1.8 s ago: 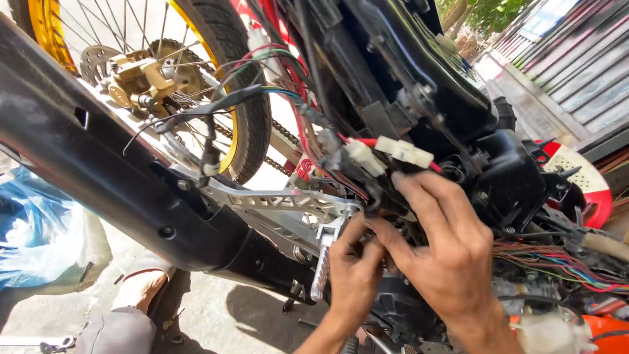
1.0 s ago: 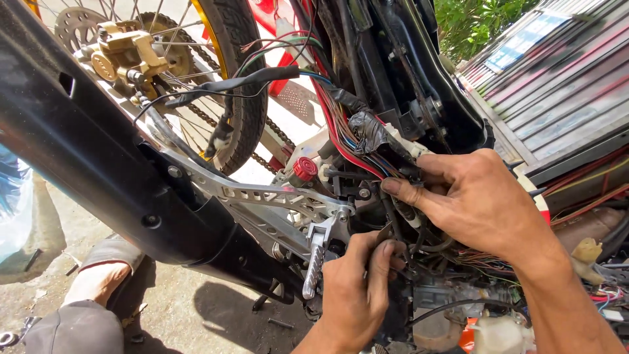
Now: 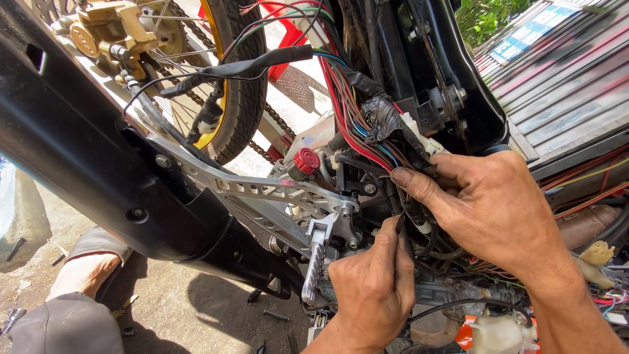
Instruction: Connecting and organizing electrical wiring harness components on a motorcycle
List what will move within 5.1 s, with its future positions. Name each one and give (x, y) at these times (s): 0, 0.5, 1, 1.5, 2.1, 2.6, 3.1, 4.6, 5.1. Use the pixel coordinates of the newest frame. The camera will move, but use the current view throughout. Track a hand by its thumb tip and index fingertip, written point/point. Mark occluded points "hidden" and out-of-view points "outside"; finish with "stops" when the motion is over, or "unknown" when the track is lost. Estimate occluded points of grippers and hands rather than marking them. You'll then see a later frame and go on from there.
multicolored wiring harness: (380, 133) (382, 130) (381, 129) (374, 140) (378, 148) (383, 161) (361, 160) (360, 173) (355, 170)
small cutter blade: (400, 223) (403, 228) (408, 238) (395, 231) (378, 223) (353, 221) (342, 223) (344, 228) (369, 223)
left hand: (400, 240)/(397, 214) (405, 246)/(403, 221) (409, 255)/(407, 231) (406, 217)/(388, 205) (385, 223)/(388, 218) (378, 206)/(386, 209) (377, 210)/(381, 212) (381, 218)/(384, 218) (369, 242)/(376, 233)
right hand: (400, 176)/(458, 210) (405, 171)/(475, 209) (405, 168)/(459, 206) (400, 182)/(396, 198) (404, 191)/(401, 205) (427, 208)/(423, 174) (392, 212)/(404, 204) (409, 213)/(409, 209) (409, 209)/(408, 205)

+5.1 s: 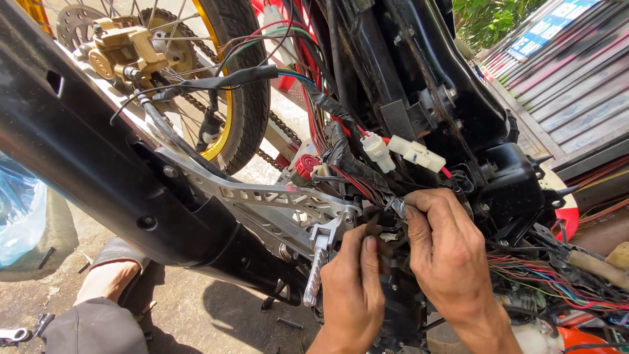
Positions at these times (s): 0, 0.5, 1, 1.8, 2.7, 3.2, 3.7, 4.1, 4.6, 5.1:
multicolored wiring harness: (356, 172) (357, 169) (359, 173) (360, 178) (358, 170) (363, 184) (361, 170) (366, 169) (365, 182) (363, 185)
small cutter blade: (371, 224) (379, 223) (391, 225) hidden (358, 235) (341, 233) (347, 249) (353, 245) (345, 246) (337, 235)
left hand: (371, 243)/(379, 235) (384, 237)/(382, 219) (395, 238)/(397, 223) (384, 221)/(387, 227) (397, 225)/(388, 210) (381, 218)/(391, 231) (389, 224)/(389, 216) (395, 220)/(392, 219) (388, 227)/(390, 235) (390, 225)/(392, 223)
right hand: (411, 210)/(409, 206) (411, 210)/(407, 207) (415, 211)/(413, 210) (415, 216)/(413, 215) (404, 212)/(405, 205) (418, 213)/(410, 201) (391, 211)/(405, 214) (406, 207)/(413, 228) (412, 208)/(419, 232) (414, 213)/(417, 239)

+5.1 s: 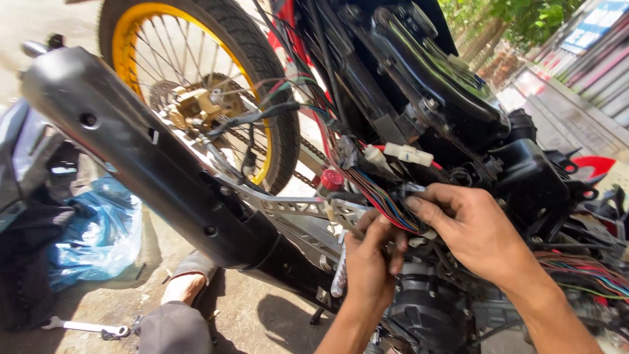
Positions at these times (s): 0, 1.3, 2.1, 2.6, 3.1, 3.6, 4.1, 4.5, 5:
multicolored wiring harness: (366, 182) (366, 153) (379, 172) (348, 181) (280, 131) (292, 122) (303, 136) (297, 136) (303, 134)
left hand: (391, 213)/(396, 213) (373, 250)/(370, 232) unknown
right hand: (411, 202)/(417, 225) (431, 155)/(442, 116) (427, 210)/(421, 167) (370, 266)/(360, 234) (296, 145)/(298, 134) (323, 107)/(319, 64) (320, 79)/(329, 28) (315, 79)/(328, 8) (304, 96)/(322, 23)

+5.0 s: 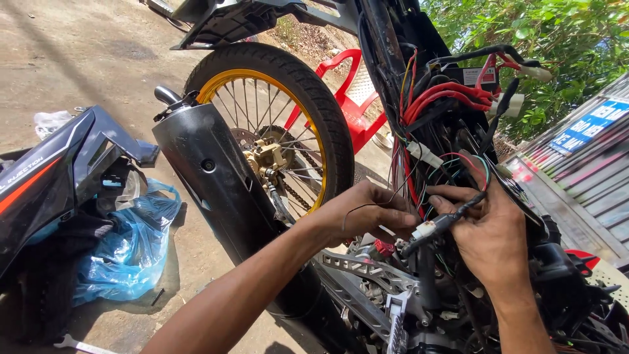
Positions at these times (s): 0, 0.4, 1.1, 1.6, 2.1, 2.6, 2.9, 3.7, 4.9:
multicolored wiring harness: (425, 234) (430, 239) (428, 243) (429, 244) (416, 240) (417, 268) (437, 275) (478, 277) (478, 267)
left hand: (416, 222)/(413, 228) (418, 218)/(420, 228) (402, 157)/(401, 137) (406, 147)/(407, 140) (394, 151)/(393, 153) (410, 256)/(410, 260) (419, 290)/(433, 287) (511, 294)/(513, 284) (505, 295)/(504, 284)
right hand: (430, 204)/(455, 155) (434, 216)/(465, 160) (496, 116)/(497, 100) (438, 108)/(433, 93) (424, 107)/(409, 87) (423, 314)/(423, 302) (456, 298)/(461, 288) (491, 313)/(485, 309) (497, 298)/(490, 296)

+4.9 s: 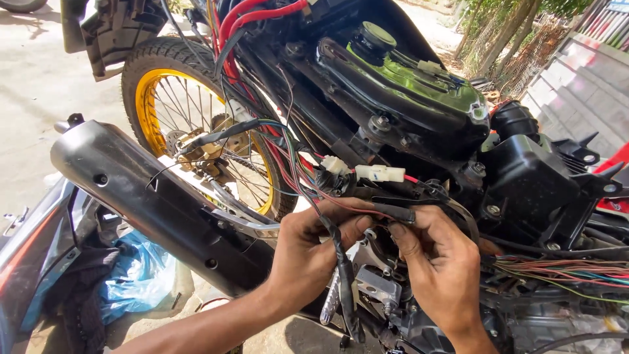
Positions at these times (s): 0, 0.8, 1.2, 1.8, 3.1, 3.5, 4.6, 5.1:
multicolored wiring harness: (354, 197) (353, 201) (345, 205) (338, 208) (368, 203) stops
left hand: (370, 222)/(374, 208) (361, 234)/(356, 232) (352, 234)/(358, 225) (348, 236)/(354, 229) (391, 255)/(388, 245) (394, 283)/(399, 275) (382, 265)/(389, 258) (377, 267)/(385, 260)
right hand: (396, 227)/(394, 226) (397, 227)/(400, 228) (400, 227)/(406, 214) (381, 236)/(382, 227) (415, 220)/(413, 213) (422, 228)/(418, 227) (417, 228)/(417, 225) (427, 233)/(422, 224)

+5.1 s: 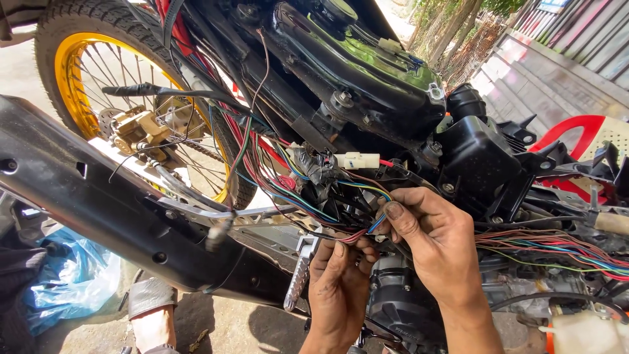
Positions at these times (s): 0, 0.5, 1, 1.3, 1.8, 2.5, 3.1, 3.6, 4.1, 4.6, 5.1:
multicolored wiring harness: (329, 187) (332, 185) (333, 182) (330, 185) (316, 196) (314, 197) (314, 214) (319, 211) (305, 208) (321, 209) (310, 208)
left hand: (340, 247)/(349, 239) (346, 252)/(355, 240) (338, 248)/(342, 232) (334, 243)/(337, 230) (341, 242)/(340, 236) (354, 232)/(351, 232) (339, 233)/(336, 232) (340, 228)/(332, 224) (334, 217)/(327, 213) (328, 219)/(326, 217) (326, 224)/(325, 221)
right hand: (389, 208)/(384, 201) (392, 204)/(385, 199) (397, 206)/(388, 197) (395, 210)/(380, 206) (387, 216)/(373, 210) (386, 211)/(375, 210) (375, 224)/(381, 216) (395, 241)/(393, 223) (526, 274)/(539, 263) (528, 254)/(533, 237) (514, 256)/(520, 254)

